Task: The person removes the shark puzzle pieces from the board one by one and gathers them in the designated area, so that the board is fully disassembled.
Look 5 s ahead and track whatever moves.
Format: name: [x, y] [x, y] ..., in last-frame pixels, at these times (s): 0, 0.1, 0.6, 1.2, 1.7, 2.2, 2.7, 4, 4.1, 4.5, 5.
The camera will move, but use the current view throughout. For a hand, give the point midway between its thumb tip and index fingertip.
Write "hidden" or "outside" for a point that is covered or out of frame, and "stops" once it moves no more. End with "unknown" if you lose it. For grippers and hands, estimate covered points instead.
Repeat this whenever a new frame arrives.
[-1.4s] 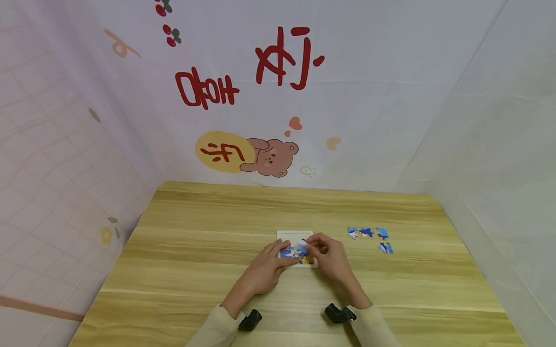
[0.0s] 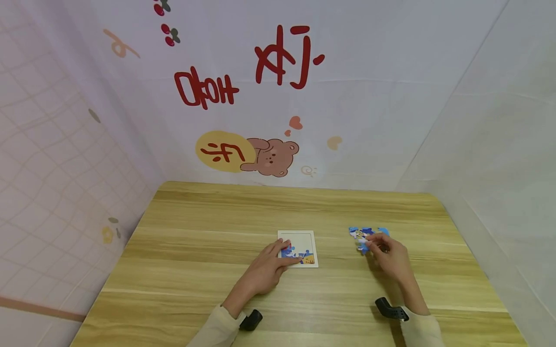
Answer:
right hand: [369, 243] [372, 244] [376, 245] [376, 244] [370, 241] [345, 243] [317, 246] [291, 250] stops

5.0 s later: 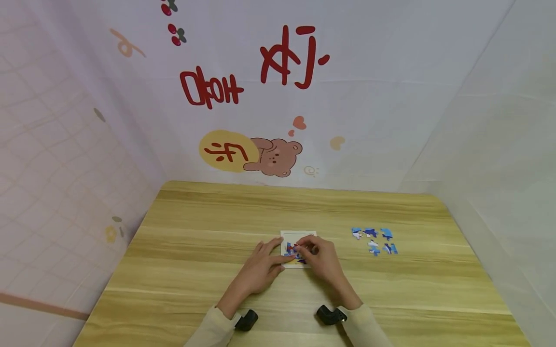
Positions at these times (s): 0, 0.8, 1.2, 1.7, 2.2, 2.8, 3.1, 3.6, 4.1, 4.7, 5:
blue and red puzzle piece: [293, 248] [320, 245] [337, 245] [355, 245] [358, 246] stops
right hand: [297, 248] [325, 245] [342, 245] [362, 247] [364, 246] [364, 245] [363, 245] [363, 244] [346, 246] [323, 253] [316, 258]

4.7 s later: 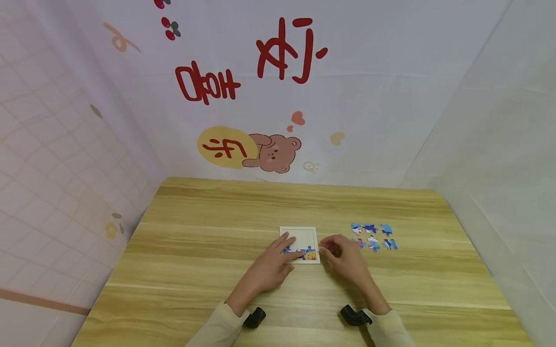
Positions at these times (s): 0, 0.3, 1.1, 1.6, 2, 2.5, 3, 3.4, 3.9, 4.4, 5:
orange and blue corner puzzle piece: [310, 254] [309, 255] [310, 254] [310, 255] [310, 255] [311, 255] [329, 249] [355, 246] [377, 254] [391, 260] [395, 261]
right hand: [322, 249] [314, 255] [314, 257] [315, 256] [315, 256] [316, 258] [334, 252] [360, 247] [384, 252] [398, 259] [402, 262]

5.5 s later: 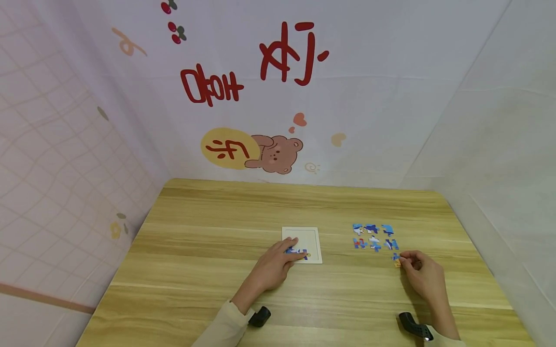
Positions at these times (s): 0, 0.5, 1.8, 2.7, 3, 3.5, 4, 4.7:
right hand: [405, 260] [405, 257] [332, 250] [306, 260] stops

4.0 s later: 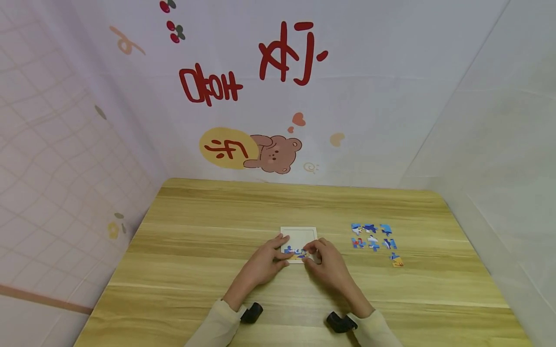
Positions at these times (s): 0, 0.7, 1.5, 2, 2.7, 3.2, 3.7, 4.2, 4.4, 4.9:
blue, white and yellow edge puzzle piece: [301, 254] [301, 254] [301, 255] [311, 252] [340, 249] [361, 251] [370, 257] [374, 257] stops
right hand: [305, 258] [306, 256] [307, 257] [316, 254] [347, 251] [368, 253] [379, 259] [384, 261] stops

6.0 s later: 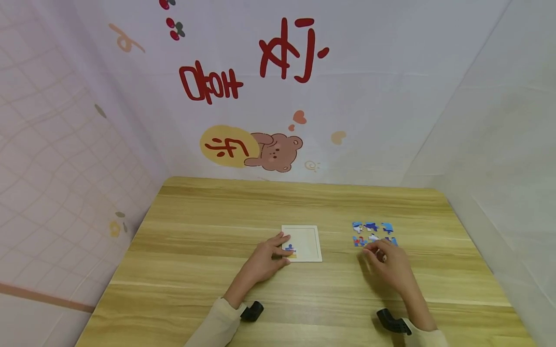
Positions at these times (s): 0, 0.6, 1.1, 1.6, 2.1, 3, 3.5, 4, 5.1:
blue and sandy yellow corner puzzle piece: [291, 252] [291, 252] [291, 252] [291, 251] [291, 251] [291, 251] [303, 251] [320, 249] [358, 255]
right hand: [368, 255] [331, 254] [311, 256] [295, 252] [293, 256] [296, 254] [307, 253] [325, 252] [364, 256]

